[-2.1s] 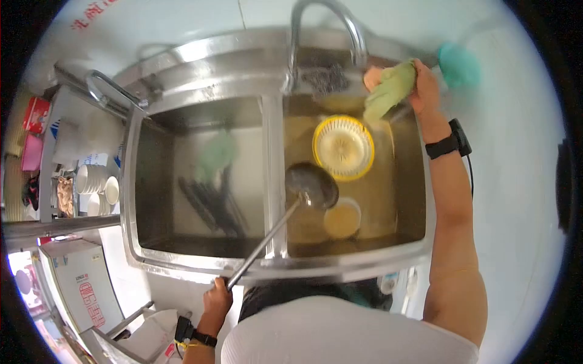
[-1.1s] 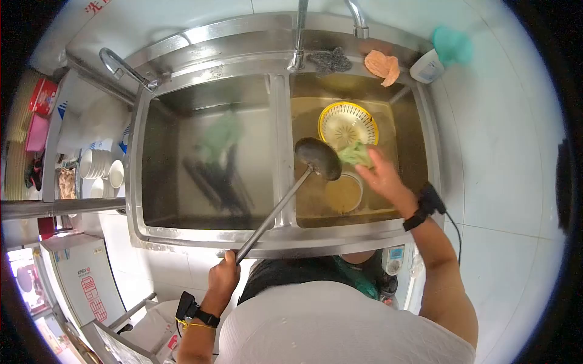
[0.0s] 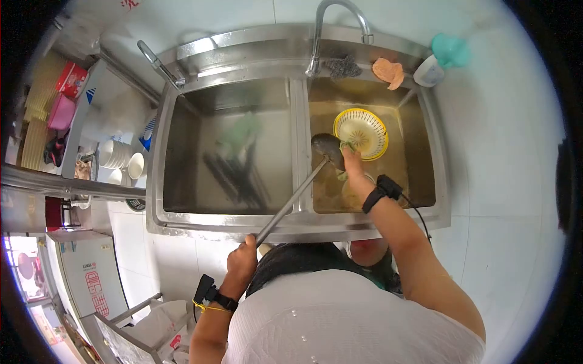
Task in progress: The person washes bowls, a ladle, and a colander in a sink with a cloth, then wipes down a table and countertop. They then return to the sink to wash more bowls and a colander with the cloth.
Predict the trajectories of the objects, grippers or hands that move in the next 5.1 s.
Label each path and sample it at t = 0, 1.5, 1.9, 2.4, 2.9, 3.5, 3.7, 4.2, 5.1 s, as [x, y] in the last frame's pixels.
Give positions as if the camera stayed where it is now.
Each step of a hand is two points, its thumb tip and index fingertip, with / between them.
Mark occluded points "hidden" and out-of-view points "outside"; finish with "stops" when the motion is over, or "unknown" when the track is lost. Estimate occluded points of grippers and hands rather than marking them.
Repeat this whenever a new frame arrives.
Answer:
light green dishcloth: [345, 151] [341, 174] [342, 133] [339, 161] [386, 174] hidden hidden hidden hidden
left hand: [250, 247]/[248, 243] [270, 243]/[275, 257] [272, 243]/[273, 260] [271, 247]/[266, 259] [265, 241]/[259, 251] stops
right hand: [345, 145]/[353, 149] [349, 173]/[347, 167] [347, 130]/[350, 128] [345, 167]/[338, 155] [397, 166]/[390, 163] [374, 178]/[378, 174] [372, 187]/[377, 178] [365, 207]/[366, 200] [363, 189]/[367, 189]

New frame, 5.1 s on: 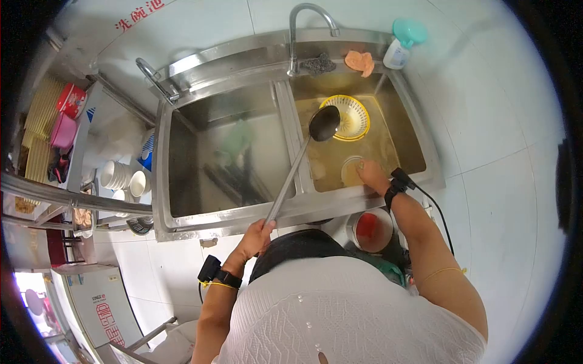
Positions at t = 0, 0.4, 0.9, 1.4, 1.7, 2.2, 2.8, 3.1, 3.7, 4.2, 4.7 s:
long-handled metal ladle: [295, 167] [297, 165] [318, 166] [313, 169] [300, 184] [257, 199] [210, 231] [191, 258] [149, 316] [110, 310] [78, 303]
light green dishcloth: hidden hidden [387, 150] [406, 148] [335, 136] [264, 125] [220, 167] [180, 209] [141, 322] [98, 309] [87, 312]
left hand: [274, 223]/[270, 233] [275, 222]/[270, 233] [273, 225]/[264, 222] [267, 236]/[260, 234] [257, 245]/[248, 244] [214, 263]/[207, 261] [211, 299]/[206, 300] [221, 317]/[219, 318] [193, 337]/[197, 338] [146, 338]/[149, 334] [100, 320]/[100, 313]
right hand: [356, 165]/[360, 165] [358, 160]/[363, 158] [378, 164]/[380, 151] [405, 142]/[401, 145] [345, 160]/[349, 149] [264, 138]/[267, 113] [208, 144]/[204, 150] [172, 191]/[173, 200] [135, 320]/[139, 322] [93, 307]/[93, 308] [88, 314]/[88, 314]

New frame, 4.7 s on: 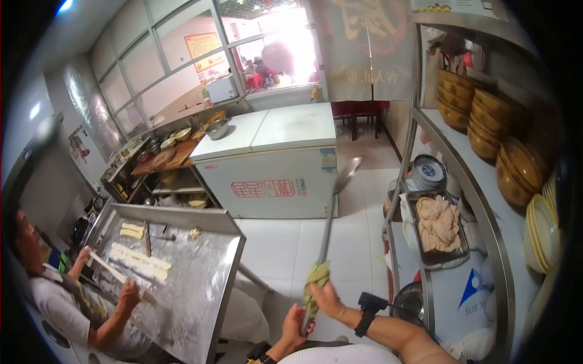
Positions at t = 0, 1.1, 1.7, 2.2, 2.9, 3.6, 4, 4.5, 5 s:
long-handled metal ladle: [326, 238] [213, 153] [202, 161] [177, 165] [138, 173] [101, 188] [85, 198] [78, 213] hidden
light green dishcloth: [316, 284] [257, 170] [207, 148] [172, 157] [139, 169] [120, 185] [119, 186] [115, 191] [125, 188]
left hand: [299, 306]/[314, 312] [239, 158]/[242, 160] [214, 166]/[215, 168] [182, 171]/[182, 172] [143, 177]/[142, 179] [108, 187]/[108, 187] [90, 200]/[89, 199] [79, 216]/[79, 215] unknown
right hand: [311, 286]/[310, 281] [264, 171]/[259, 171] [205, 144]/[204, 146] [176, 158]/[172, 158] [141, 170]/[139, 169] [121, 184]/[120, 185] [119, 185]/[118, 186] [115, 191]/[115, 191] unknown

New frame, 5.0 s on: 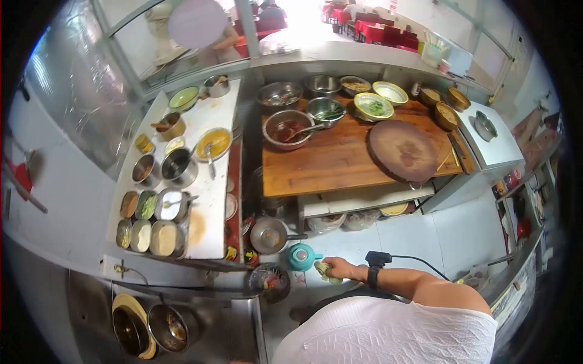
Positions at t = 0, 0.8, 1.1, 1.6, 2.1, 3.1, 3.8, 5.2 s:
light green dishcloth: [360, 263] [439, 222] [450, 215] [476, 184] [516, 203] [551, 216] [552, 234] hidden

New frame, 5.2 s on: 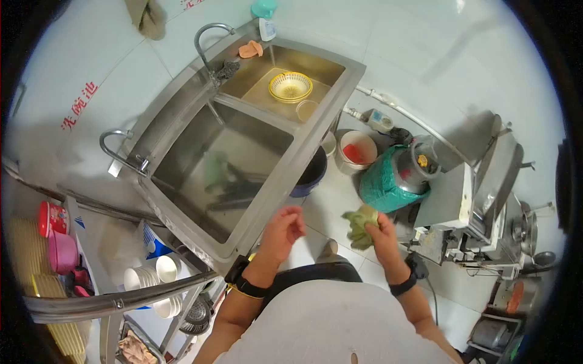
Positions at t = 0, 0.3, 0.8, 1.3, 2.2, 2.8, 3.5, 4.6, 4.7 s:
light green dishcloth: [362, 227] [362, 155] [344, 92] [330, 52] [312, 79] [303, 93] [275, 84] [276, 77] [275, 79]
small white bowl: [308, 111] [308, 111] [308, 111] [308, 111] [297, 115] [283, 91] [292, 86] [278, 67] [275, 67]
left hand: [294, 215]/[297, 211] [281, 168]/[282, 163] [246, 99]/[246, 94] [69, 153]/[67, 151] [279, 100]/[279, 102] [286, 101]/[279, 105] [290, 97]/[283, 97] [272, 87]/[267, 88] [272, 87]/[265, 87]
right hand: [367, 225]/[364, 216] [372, 147]/[364, 140] [348, 85]/[341, 82] [327, 47]/[322, 48] [297, 112]/[292, 111] [294, 92]/[282, 95] [280, 83]/[269, 81] [273, 73]/[267, 71] [272, 74]/[268, 71]

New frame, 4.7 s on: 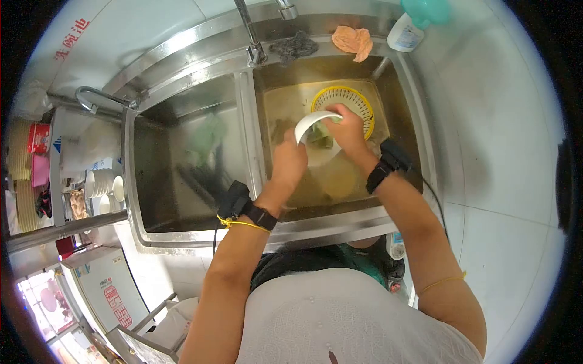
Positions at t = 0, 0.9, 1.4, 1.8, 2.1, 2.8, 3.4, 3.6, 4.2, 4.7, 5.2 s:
light green dishcloth: [319, 136] [343, 177] [354, 198] [370, 185] [368, 182] [347, 167] [325, 151] [316, 149] hidden hidden [355, 135]
small white bowl: [318, 136] [320, 147] [179, 139] [207, 176] [228, 173] stops
small white bowl: [339, 181] [339, 181] [339, 181] [339, 181] [339, 181] [326, 179] [322, 161] [322, 161] [311, 144] [312, 134] [341, 165]
left hand: [300, 144]/[295, 133] [317, 154]/[317, 147] [182, 150]/[182, 142] [199, 177]/[197, 174] [198, 162]/[198, 156] [310, 184]/[307, 171] [326, 172]/[323, 158] [322, 168]/[327, 161] [307, 152]/[298, 132] [302, 142]/[301, 137] [332, 172]/[336, 177]
right hand: [323, 124]/[322, 113] [353, 133]/[342, 125] [353, 198]/[354, 188] [365, 187]/[366, 179] [357, 169]/[361, 163] [343, 173]/[344, 171] [329, 145]/[329, 138] [315, 162]/[305, 147] [313, 167]/[310, 153] [342, 192]/[341, 174] [352, 141]/[356, 129]

